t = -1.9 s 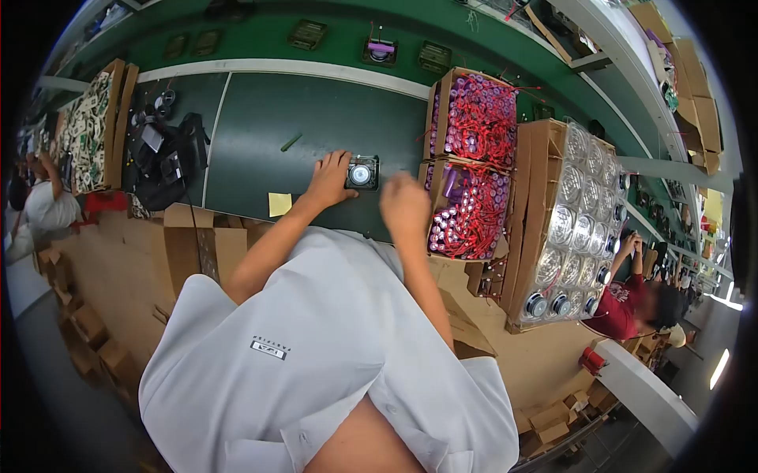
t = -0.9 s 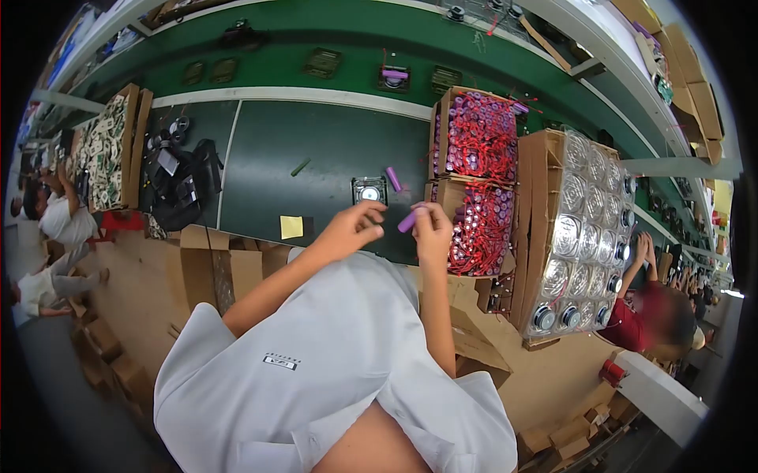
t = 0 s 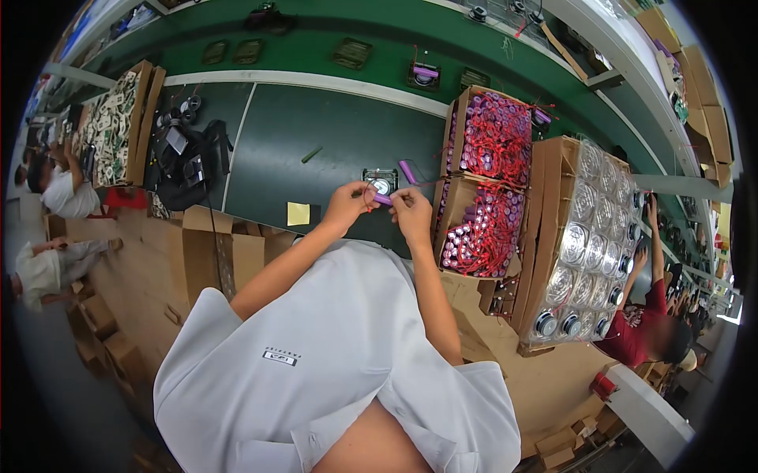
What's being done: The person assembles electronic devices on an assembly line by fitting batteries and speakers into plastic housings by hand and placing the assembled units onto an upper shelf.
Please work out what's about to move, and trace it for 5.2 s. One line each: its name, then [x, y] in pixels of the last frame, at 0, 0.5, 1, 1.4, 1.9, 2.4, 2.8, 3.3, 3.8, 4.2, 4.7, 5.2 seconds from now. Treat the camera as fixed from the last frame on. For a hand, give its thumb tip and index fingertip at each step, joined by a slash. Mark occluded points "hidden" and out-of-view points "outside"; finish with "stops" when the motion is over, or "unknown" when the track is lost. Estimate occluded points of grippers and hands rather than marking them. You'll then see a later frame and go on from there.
green plastic housing with fitted speaker: [379, 183] [381, 184] [361, 172] [325, 65] [350, 57] stops
purple battery with wires: [384, 200] [383, 187] [369, 177] [333, 67] [351, 55] stops
green plastic housing: hidden hidden hidden hidden hidden [198, 44] [364, 136] [371, 169] [365, 169] [524, 130] [594, 287] [600, 287]
small round speaker: hidden hidden hidden hidden hidden hidden hidden [603, 328] [603, 328] [603, 328] [605, 327] [598, 289]
left hand: [373, 192]/[375, 192] [372, 184]/[360, 180] [353, 163]/[353, 160] [311, 55]/[312, 61] [188, 28]/[184, 29] [198, 49]/[197, 41] [347, 143]/[356, 135] [367, 188]/[376, 174] [367, 194]/[372, 168] [540, 174]/[568, 141] [576, 293]/[613, 283] [575, 288]/[611, 267]
right hand: [392, 196]/[392, 197] [397, 179]/[401, 180] [376, 165]/[374, 168] [348, 125]/[346, 133] [361, 144]/[362, 151] [359, 145]/[358, 151] [340, 179]/[346, 178] [582, 305]/[569, 290] [515, 244]/[506, 240] [576, 341]/[577, 328] [606, 324]/[614, 332] [591, 299]/[610, 290]

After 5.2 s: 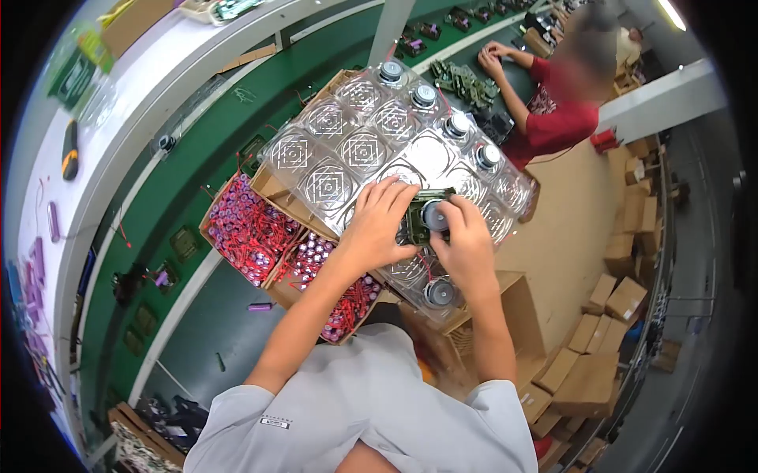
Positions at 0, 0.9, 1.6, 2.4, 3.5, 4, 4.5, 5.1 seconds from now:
purple battery with wires: [261, 306] [261, 306] [257, 308] [255, 343] [237, 333] [135, 347] [133, 331] [125, 337]
green plastic housing: [431, 216] [409, 218] [231, 331] [213, 340] [227, 336] [134, 352] [133, 334] [127, 337]
small round speaker: [436, 216] [410, 219] [231, 331] [213, 340] [227, 337] hidden hidden hidden
left hand: [414, 248]/[416, 188] [398, 254]/[389, 199] [244, 342]/[216, 338] [240, 356]/[242, 350] [225, 338]/[226, 340] [130, 352]/[131, 347] [133, 338]/[134, 344] [143, 335]/[135, 338]
right hand: [440, 233]/[444, 204] [451, 263]/[442, 248] [261, 328]/[259, 322] [241, 344]/[242, 340] [227, 324]/[233, 314] [255, 332]/[261, 336] [255, 324]/[261, 331] [259, 343]/[266, 341]

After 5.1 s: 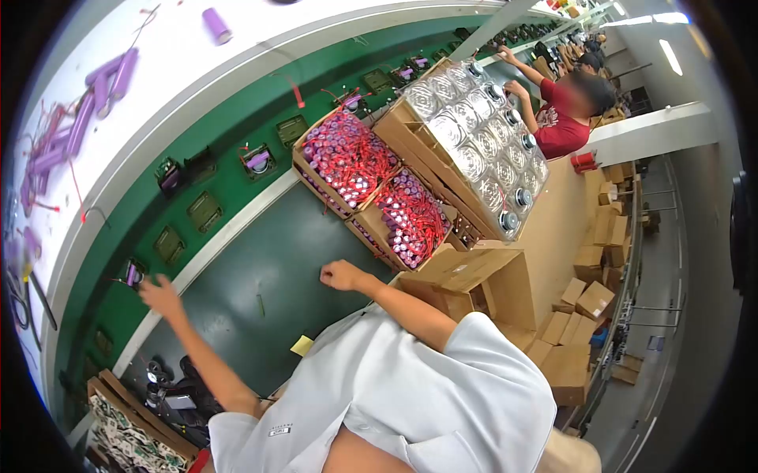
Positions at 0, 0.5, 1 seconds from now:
left hand: [159, 274]/[146, 279] [303, 303]/[277, 299] [304, 298]/[276, 293]
right hand: [320, 279]/[324, 280] [341, 266]/[344, 277] [346, 269]/[348, 279]

